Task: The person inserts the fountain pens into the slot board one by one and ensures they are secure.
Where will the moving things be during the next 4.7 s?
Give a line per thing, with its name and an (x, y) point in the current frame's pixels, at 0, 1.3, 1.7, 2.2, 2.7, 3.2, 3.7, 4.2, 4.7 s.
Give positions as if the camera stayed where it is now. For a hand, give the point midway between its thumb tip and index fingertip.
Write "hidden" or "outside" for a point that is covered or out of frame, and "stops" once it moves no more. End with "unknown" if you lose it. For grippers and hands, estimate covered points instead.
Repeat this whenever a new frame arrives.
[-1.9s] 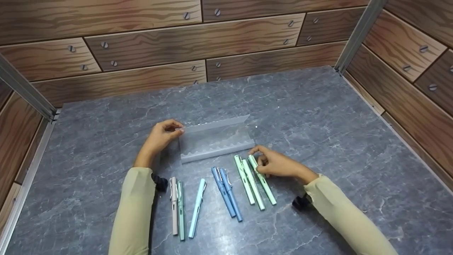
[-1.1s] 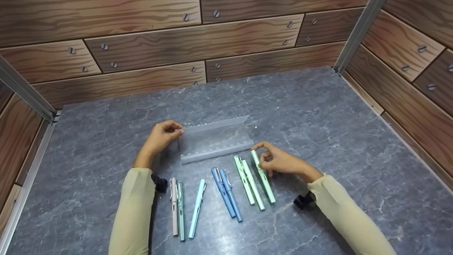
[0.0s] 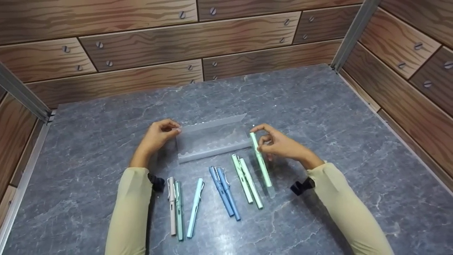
light green fountain pen: (261, 159) (250, 127) (248, 121) (245, 117) (245, 117) (244, 119) (244, 121) stops
right hand: (261, 144) (253, 114) (252, 108) (251, 104) (250, 105) (250, 108) (249, 110) stops

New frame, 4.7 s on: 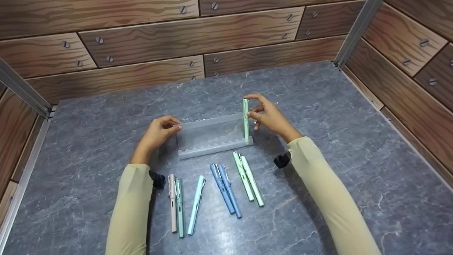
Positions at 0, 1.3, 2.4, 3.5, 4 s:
right hand: (251, 110) (250, 109) (252, 133) (250, 163) (250, 165)

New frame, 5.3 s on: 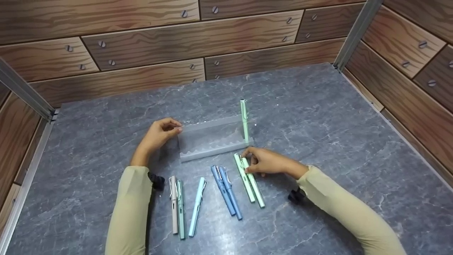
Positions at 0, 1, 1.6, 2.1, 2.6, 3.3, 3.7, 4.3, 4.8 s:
light green fountain pen: (253, 182) (255, 181) (257, 182) (257, 182) (260, 181) (265, 177) (266, 170) (260, 158) (254, 148)
right hand: (249, 167) (249, 167) (251, 167) (250, 169) (252, 169) (258, 162) (261, 153) (255, 140) (252, 130)

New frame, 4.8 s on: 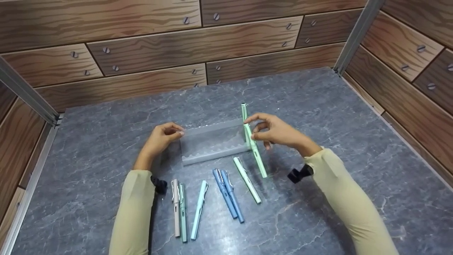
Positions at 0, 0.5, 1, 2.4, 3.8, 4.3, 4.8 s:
light green fountain pen: (256, 151) (250, 143) (246, 136) (243, 124) (240, 124) stops
right hand: (254, 134) (249, 127) (245, 120) (247, 110) (245, 114) (244, 117) (244, 118)

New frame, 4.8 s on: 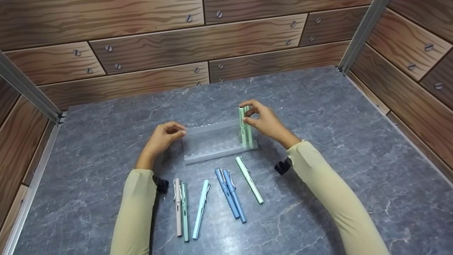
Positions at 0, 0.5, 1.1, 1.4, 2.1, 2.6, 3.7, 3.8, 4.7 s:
right hand: (247, 117) (246, 117) (247, 114) (247, 114) (245, 114) (246, 113) (248, 128) (247, 133) (247, 161)

